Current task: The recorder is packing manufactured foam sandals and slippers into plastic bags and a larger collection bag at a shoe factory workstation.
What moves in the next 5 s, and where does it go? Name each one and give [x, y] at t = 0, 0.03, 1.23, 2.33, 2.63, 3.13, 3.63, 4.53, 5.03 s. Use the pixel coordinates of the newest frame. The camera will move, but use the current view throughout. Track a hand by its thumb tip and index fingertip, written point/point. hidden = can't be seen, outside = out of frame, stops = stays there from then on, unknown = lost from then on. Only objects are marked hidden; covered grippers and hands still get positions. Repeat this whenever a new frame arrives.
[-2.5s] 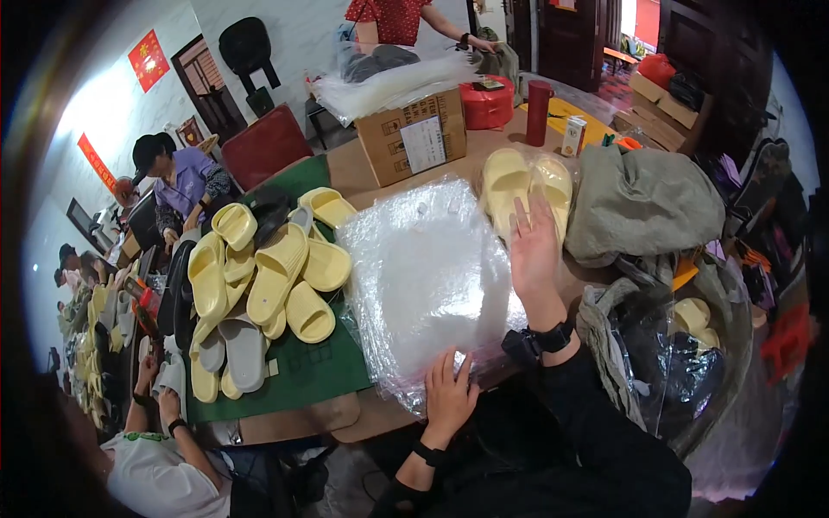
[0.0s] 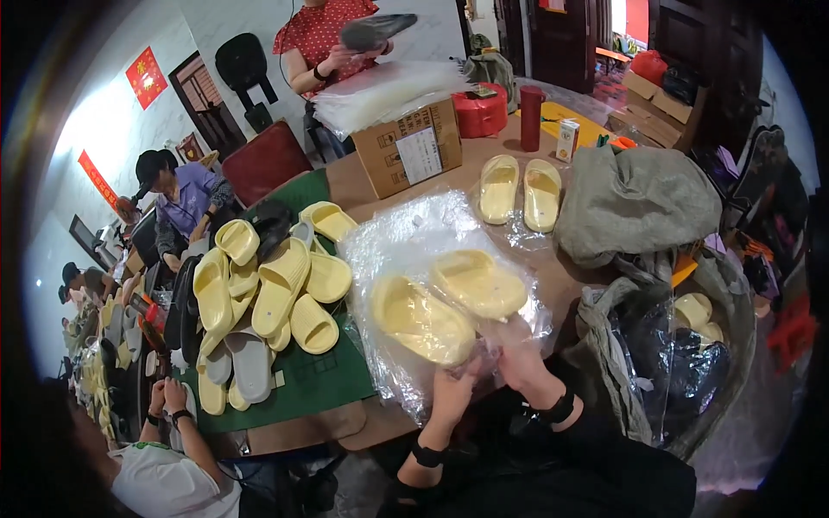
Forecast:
bagged pair of yellow slippers: [451, 303] [450, 300] [486, 171] [470, 174] [478, 175] stops
pair of yellow slippers: [224, 286] [224, 286] [224, 286] [224, 286] [224, 286] [224, 286] [222, 285] [273, 237] [440, 293]
left hand: [479, 362]/[469, 342] [476, 362]/[464, 342] [468, 360]/[458, 344] [470, 360]/[462, 344] [457, 356]/[453, 340] [262, 318]/[241, 322] [211, 315]/[204, 330] [269, 331]/[248, 303] [419, 340]/[398, 322]
right hand: [487, 333]/[485, 299] [486, 327]/[484, 295] [517, 161]/[513, 159] [475, 198]/[481, 178] [445, 317]/[435, 295] [450, 371]/[442, 337] unknown

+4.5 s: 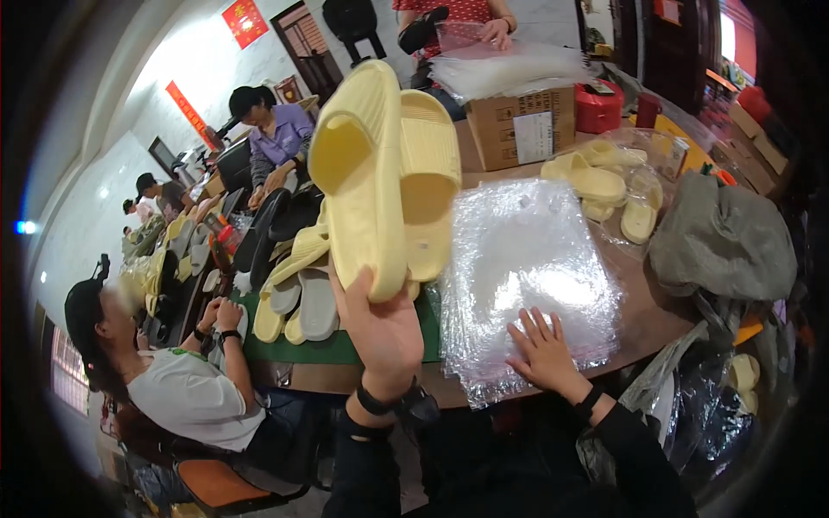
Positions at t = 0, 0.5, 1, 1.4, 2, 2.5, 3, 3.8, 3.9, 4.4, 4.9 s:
pair of yellow slippers: [386, 181] [532, 277] [529, 279] [532, 277] [537, 309] [546, 412] [540, 416] [560, 311] [558, 296] [521, 289] [525, 278]
clear plastic bag: hidden hidden hidden hidden [527, 268] [531, 275] [529, 272] [534, 279] [539, 281] [526, 287] [531, 283]
left hand: [364, 272]/[346, 240] [499, 318]/[483, 295] [505, 338]/[481, 313] [519, 362]/[517, 349] [523, 379]/[527, 352] [515, 351]/[522, 317] [495, 327]/[502, 303] [535, 360]/[552, 340] [541, 373]/[561, 354] [475, 358]/[464, 322] [504, 348]/[510, 333]
right hand: [511, 360]/[514, 325] [510, 359]/[511, 326] [544, 303]/[549, 295] [506, 282]/[515, 268] [549, 320]/[559, 307] [593, 436]/[560, 416] [583, 442]/[552, 418] [555, 340]/[562, 321] [549, 325]/[556, 307] [517, 308]/[528, 297] [506, 284]/[524, 271]

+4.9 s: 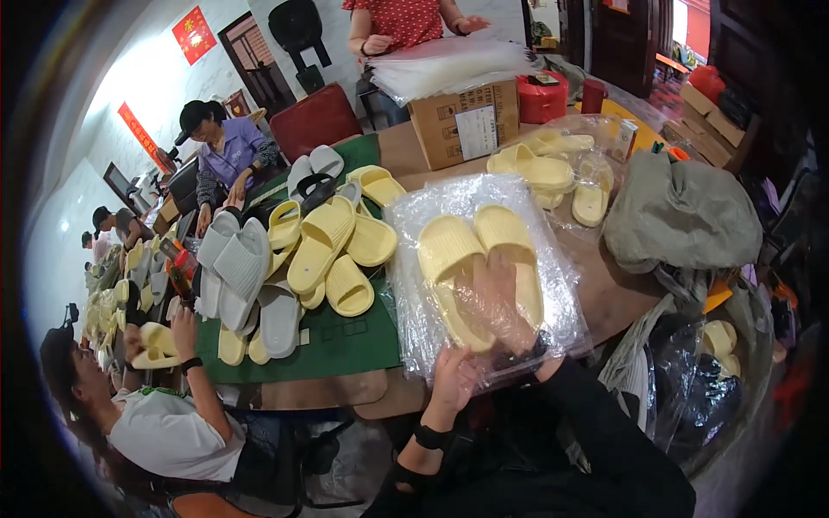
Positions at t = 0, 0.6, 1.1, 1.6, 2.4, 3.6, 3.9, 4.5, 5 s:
pair of yellow slippers: [481, 273] [475, 273] [472, 267] [474, 264] [471, 253] [482, 263] [493, 269] [491, 273] [468, 303]
clear plastic bag: [487, 278] [481, 275] [479, 273] [481, 271] [481, 268] [493, 278] [505, 277] [503, 280] [492, 306]
left hand: [468, 345]/[473, 330] [464, 345]/[471, 338] [460, 345]/[470, 336] [463, 343]/[468, 331] [467, 344]/[472, 332] [502, 343]/[505, 326] [521, 361]/[521, 344] [523, 366]/[521, 346] [496, 359]/[492, 344]
right hand: [463, 282]/[479, 267] [482, 343]/[486, 337] [471, 347]/[472, 337] [516, 332]/[519, 334] [506, 322]/[511, 306] [520, 349]/[505, 333] [525, 322]/[517, 312] [513, 325]/[515, 304] [524, 328]/[521, 295]

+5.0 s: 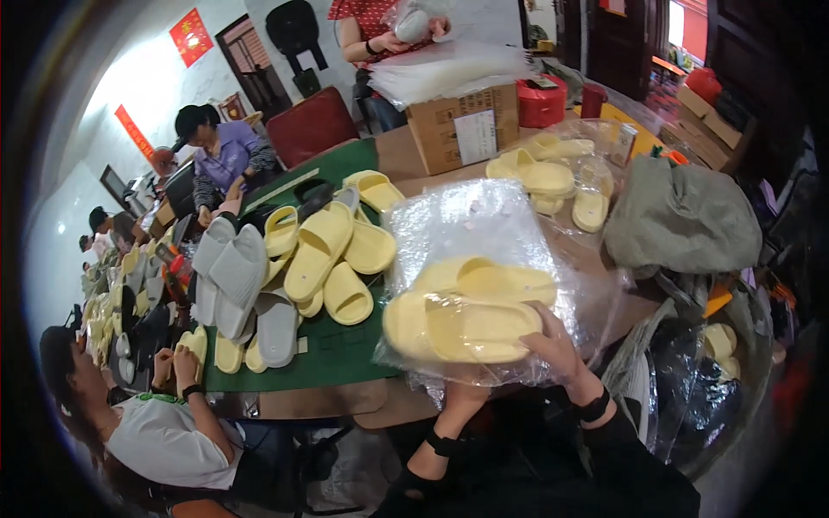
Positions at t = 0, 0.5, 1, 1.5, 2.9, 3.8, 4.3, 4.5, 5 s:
pair of yellow slippers: [469, 313] [511, 179] [520, 162] stops
clear plastic bag: [495, 317] [547, 183] [546, 166] [541, 148] [544, 154] stops
pair of gray slippers: [231, 272] [231, 272] [231, 272] [231, 272] [231, 272] [227, 286] [242, 285] [257, 264] [324, 211]
left hand: [496, 367]/[491, 353] [493, 366]/[492, 346] [494, 367]/[494, 346] [494, 366]/[492, 345] [473, 366]/[475, 345] [222, 278]/[200, 299] [230, 273]/[237, 273] [245, 249]/[250, 249] [309, 205]/[314, 199]
right hand: [525, 337]/[522, 303] [558, 193]/[557, 174] [538, 161]/[541, 157] [578, 136]/[563, 136] [486, 364]/[487, 336] stops

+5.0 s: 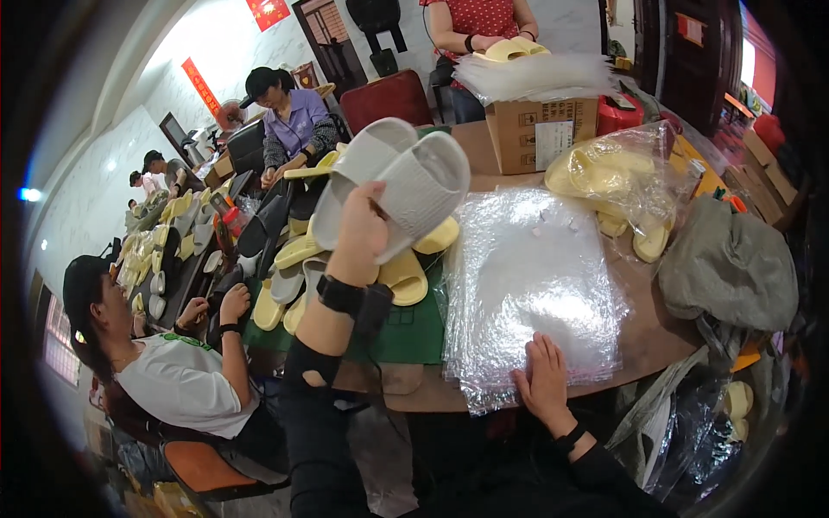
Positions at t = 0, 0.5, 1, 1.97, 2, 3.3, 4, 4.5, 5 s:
pair of gray slippers: [392, 190] [548, 285] [522, 284] [521, 291] [521, 291] [505, 402] [476, 422] [515, 393] [560, 361]
left hand: [376, 182]/[382, 177] [519, 284]/[519, 268] [526, 297]/[530, 273] [526, 399]/[526, 377] [526, 399]/[526, 378] [501, 324]/[494, 309] [457, 322]/[460, 307] [469, 326]/[472, 310] [512, 342]/[519, 327]
right hand: [515, 372]/[531, 344] [515, 376]/[524, 354] [513, 373]/[533, 339] [509, 331]/[511, 306] [505, 327]/[507, 303] [532, 445]/[521, 395] [515, 466]/[492, 421] [527, 429]/[531, 397] [544, 394]/[560, 370]

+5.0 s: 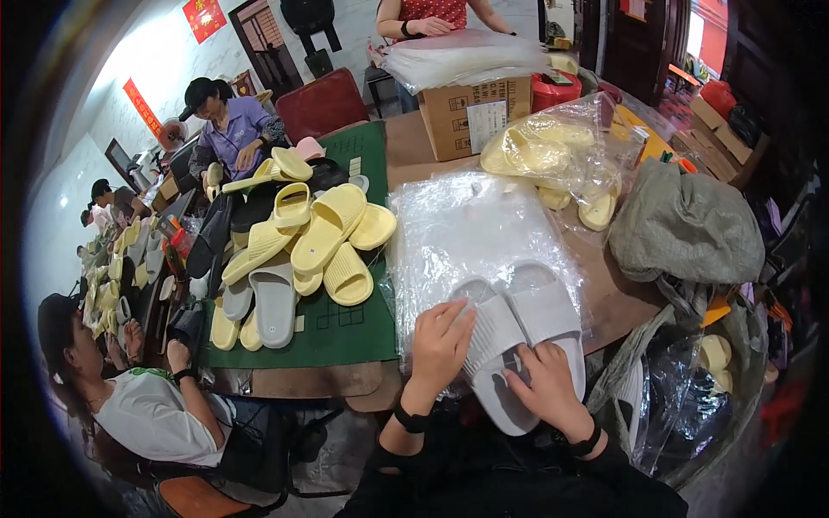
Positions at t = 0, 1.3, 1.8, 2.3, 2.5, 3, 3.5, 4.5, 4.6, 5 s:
pair of gray slippers: [518, 339] [478, 290] [476, 288] [474, 284] [474, 281] [477, 265] [497, 275] [769, 307] [750, 332] [703, 366]
clear plastic bag: [487, 269] [484, 279] [483, 279] [482, 278] [482, 276] [484, 270] [497, 279] [755, 309] [739, 339] [696, 371]
large gray-green woven sack: [677, 388] [677, 388] [677, 388] [677, 388] [677, 388] [677, 388] [677, 388] [662, 412] [663, 408] [670, 404]
left hand: [468, 326]/[472, 310] [450, 345]/[427, 321] [449, 343]/[426, 322] [449, 345]/[427, 322] [450, 343]/[427, 321] [466, 352]/[445, 323] [457, 345]/[455, 326] [611, 404]/[600, 374] [615, 399]/[600, 376] [612, 378]/[609, 379]
right hand: [509, 375]/[522, 349] [496, 348]/[499, 319] [524, 360]/[526, 322] [487, 388]/[495, 384] [481, 389]/[481, 377] [475, 372]/[481, 331] [482, 351]/[473, 306] [744, 358]/[767, 353] [730, 368]/[754, 355] [657, 394]/[685, 360]

